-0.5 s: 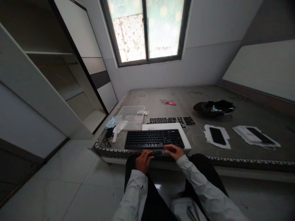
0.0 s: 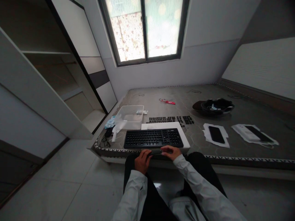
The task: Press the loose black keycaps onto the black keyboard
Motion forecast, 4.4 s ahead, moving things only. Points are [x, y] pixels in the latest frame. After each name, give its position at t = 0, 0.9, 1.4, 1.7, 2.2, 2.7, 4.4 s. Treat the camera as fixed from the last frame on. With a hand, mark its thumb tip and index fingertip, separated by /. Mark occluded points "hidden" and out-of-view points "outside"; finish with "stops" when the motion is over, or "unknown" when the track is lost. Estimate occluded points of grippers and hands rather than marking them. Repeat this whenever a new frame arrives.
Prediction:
left hand: [151, 155]/[151, 151] [151, 154]/[151, 151] [153, 156]/[154, 153] [153, 155]/[153, 152] [152, 154]/[151, 149] [150, 153]/[149, 150] [156, 157]/[157, 159]

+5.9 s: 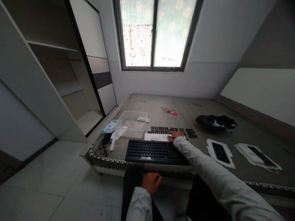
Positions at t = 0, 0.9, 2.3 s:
left hand: [161, 178]/[161, 181] [130, 159]/[123, 158] [136, 162]/[132, 158]
right hand: [170, 138]/[169, 135] [186, 161]/[187, 158] [193, 161]/[196, 162]

